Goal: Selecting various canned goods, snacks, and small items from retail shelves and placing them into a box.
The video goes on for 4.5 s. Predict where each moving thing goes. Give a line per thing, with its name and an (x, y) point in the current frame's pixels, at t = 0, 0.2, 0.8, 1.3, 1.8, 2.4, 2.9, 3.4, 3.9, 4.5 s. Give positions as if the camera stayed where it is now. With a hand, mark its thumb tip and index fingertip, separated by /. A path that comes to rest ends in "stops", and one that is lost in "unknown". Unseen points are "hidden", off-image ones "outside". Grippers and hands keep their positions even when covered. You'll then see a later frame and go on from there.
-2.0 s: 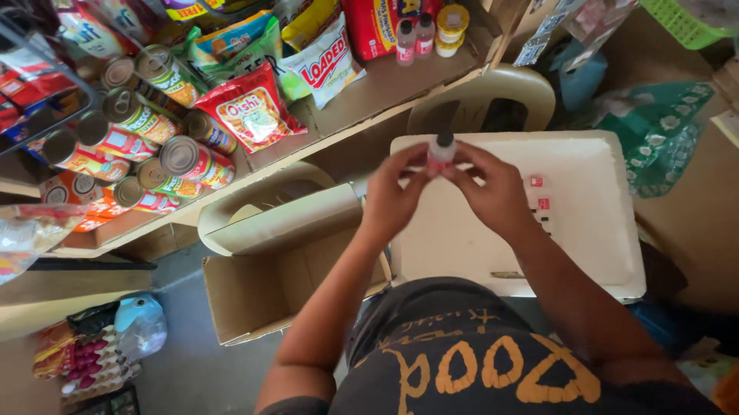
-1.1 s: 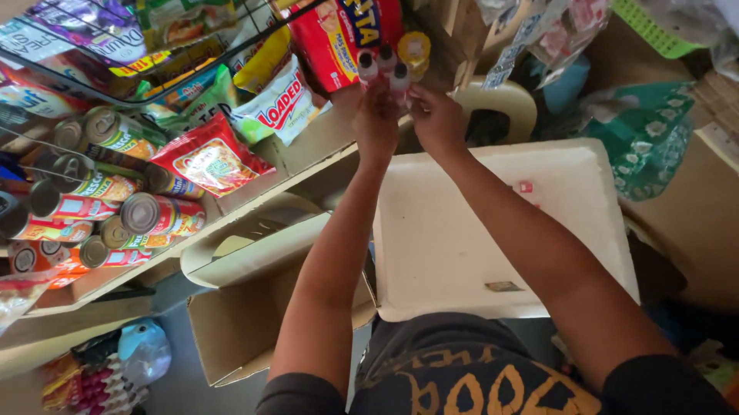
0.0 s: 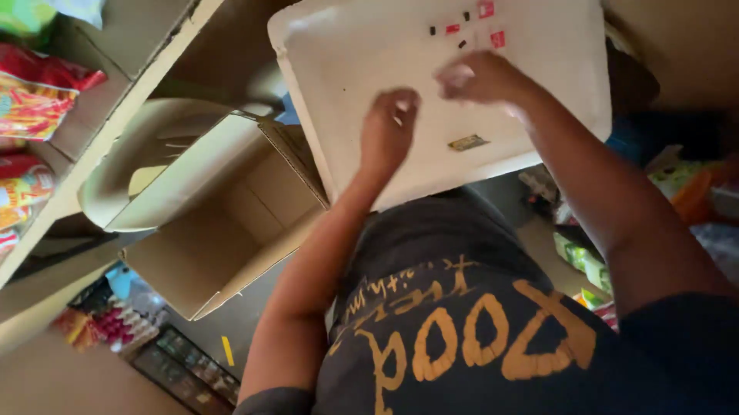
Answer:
green and orange Tang sachet: (468, 143) (468, 143) (448, 164) (399, 118) (382, 122) (357, 150) (304, 161) (339, 157) (338, 185) (338, 189)
left hand: (413, 103)/(411, 91) (428, 128)/(425, 124) (420, 139)/(417, 134) (387, 120)/(359, 98) (357, 163)/(340, 148) (308, 197)/(299, 180) (292, 195)/(296, 170) (306, 208)/(317, 186) (307, 250)/(302, 211) (275, 223)/(292, 200)
right hand: (439, 96)/(439, 78) (459, 131)/(461, 121) (443, 158)/(448, 156) (424, 109)/(418, 109) (401, 155)/(393, 127) (354, 189)/(355, 170) (341, 236)/(330, 224) (352, 188)/(351, 174) (344, 197)/(344, 190) (345, 183)/(339, 176)

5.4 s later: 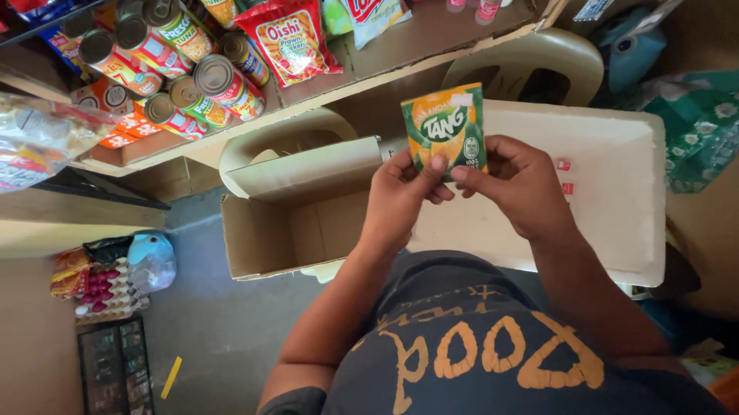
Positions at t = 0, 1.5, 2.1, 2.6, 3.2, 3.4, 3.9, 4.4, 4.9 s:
green and orange Tang sachet: (446, 129) (443, 133) (446, 133) (445, 127) (467, 147) (467, 146) (465, 155) (463, 149) (453, 127)
left hand: (443, 160)/(447, 161) (454, 173)/(452, 165) (448, 166)/(452, 158) (444, 161)/(444, 148) (459, 173)/(442, 175) (454, 166)/(445, 142) (445, 163)/(448, 153) (437, 156)/(439, 148) (436, 162)/(433, 160)
right hand: (460, 174)/(461, 156) (476, 149)/(471, 146) (464, 140)/(468, 126) (455, 165)/(458, 151) (474, 157)/(471, 134) (475, 152)/(471, 132) (474, 159)/(467, 141) (473, 153)/(466, 136) (464, 170)/(460, 146)

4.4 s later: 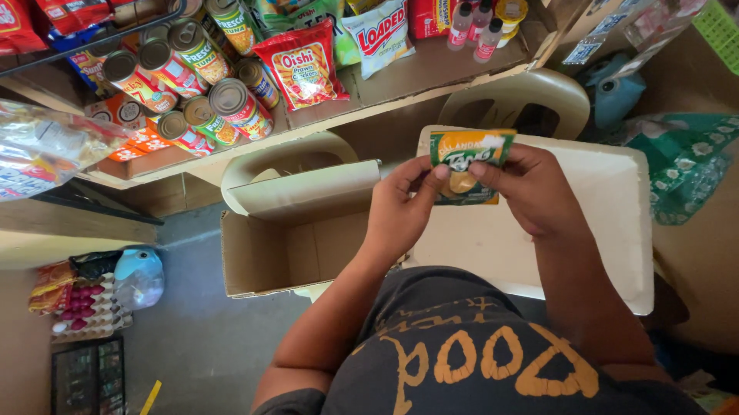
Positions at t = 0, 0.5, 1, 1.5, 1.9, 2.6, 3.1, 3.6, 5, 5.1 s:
green and orange Tang sachet: (469, 165) (459, 144) (462, 145) (476, 88) outside outside outside outside outside outside
left hand: (445, 171)/(446, 164) (443, 177)/(440, 174) (447, 176)/(434, 176) (454, 129)/(455, 115) (432, 28)/outside outside outside outside outside outside
right hand: (477, 169)/(471, 153) (469, 185)/(465, 163) (473, 185)/(472, 168) (510, 122)/(513, 103) (505, 33)/outside outside outside outside outside outside

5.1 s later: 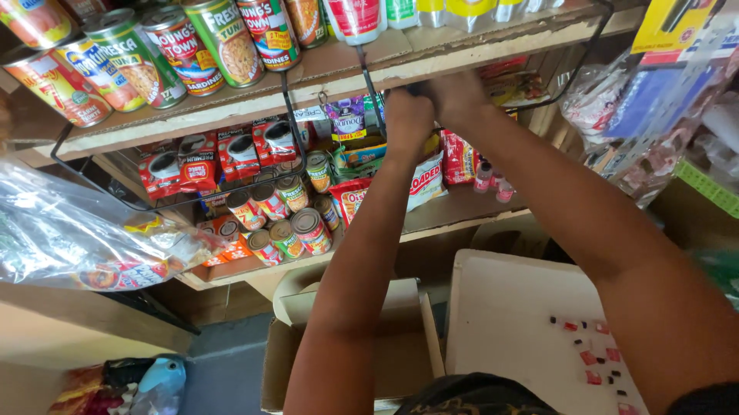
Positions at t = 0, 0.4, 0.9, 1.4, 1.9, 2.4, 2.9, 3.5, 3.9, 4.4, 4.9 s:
green and orange Tang sachet: (416, 90) (418, 91) (420, 91) (443, 123) hidden hidden hidden hidden hidden hidden hidden
small clear bottle with black cap and pink label: (598, 377) (598, 377) (598, 377) (598, 377) (597, 383) (596, 387) (575, 362) (545, 308) (536, 313) (514, 284) (509, 283)
left hand: (417, 100)/(415, 87) (427, 110)/(405, 69) (413, 105)/(415, 81) (463, 182)/(455, 135) (561, 312)/(563, 295) (578, 353)/(577, 351) (548, 343)/(546, 335) (542, 287)/(548, 285) (529, 287)/(541, 290) (512, 277)/(514, 255) (506, 268)/(500, 254)
right hand: (416, 83)/(408, 61) (404, 83)/(409, 61) (415, 90)/(411, 66) (486, 188)/(469, 155) (598, 308)/(591, 294) (588, 370)/(606, 387) (571, 357)/(580, 359) (553, 314)/(537, 299) (550, 300)/(526, 320) (537, 294)/(512, 289) (516, 312)/(519, 291)

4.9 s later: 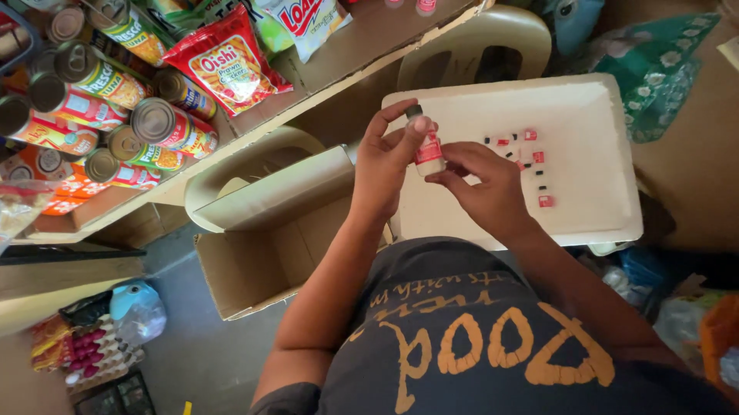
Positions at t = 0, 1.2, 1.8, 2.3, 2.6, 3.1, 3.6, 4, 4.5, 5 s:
small clear bottle with black cap and pink label: (425, 142) (440, 139) (447, 155) (440, 150) (442, 148) (434, 149) (437, 163) (439, 151) (441, 157) (445, 158)
left hand: (418, 122)/(412, 102) (431, 146)/(435, 103) (449, 172)/(442, 121) (446, 171)/(435, 132) (428, 164)/(430, 129) (428, 163)/(424, 139) (423, 161)/(442, 154) (437, 166)/(436, 144) (440, 174)/(435, 151) (455, 185)/(436, 160)
right hand: (436, 175)/(437, 148) (449, 165)/(430, 147) (465, 150)/(456, 131) (467, 146)/(460, 131) (465, 154)/(461, 134) (463, 159)/(460, 138) (467, 145)/(458, 133) (454, 157)/(450, 122) (456, 156)/(452, 135) (454, 146)/(449, 133)

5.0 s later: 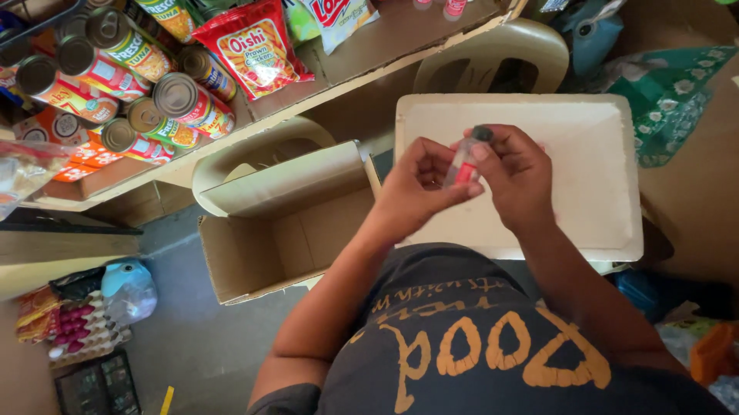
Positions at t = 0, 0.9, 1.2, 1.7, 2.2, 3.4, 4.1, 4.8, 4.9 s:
small clear bottle with black cap and pink label: (468, 160) (428, 12) outside stops
small clear bottle with black cap and pink label: hidden hidden hidden hidden hidden (510, 147) (493, 163) (449, 140) (449, 140)
left hand: (473, 189)/(455, 163) (428, 26)/(423, 5) (426, 17)/outside (418, 12)/outside (481, 114)/(477, 103) (500, 138)/(494, 124) (487, 146)/(479, 144) (438, 146)/(428, 128) (442, 146)/(431, 123)
right hand: (475, 150)/(471, 138) (467, 36)/(472, 3) (453, 23)/outside (449, 30)/outside (534, 89)/(535, 86) (521, 146)/(507, 144) (509, 158)/(492, 177) (465, 165)/(447, 151) (471, 155)/(447, 149)

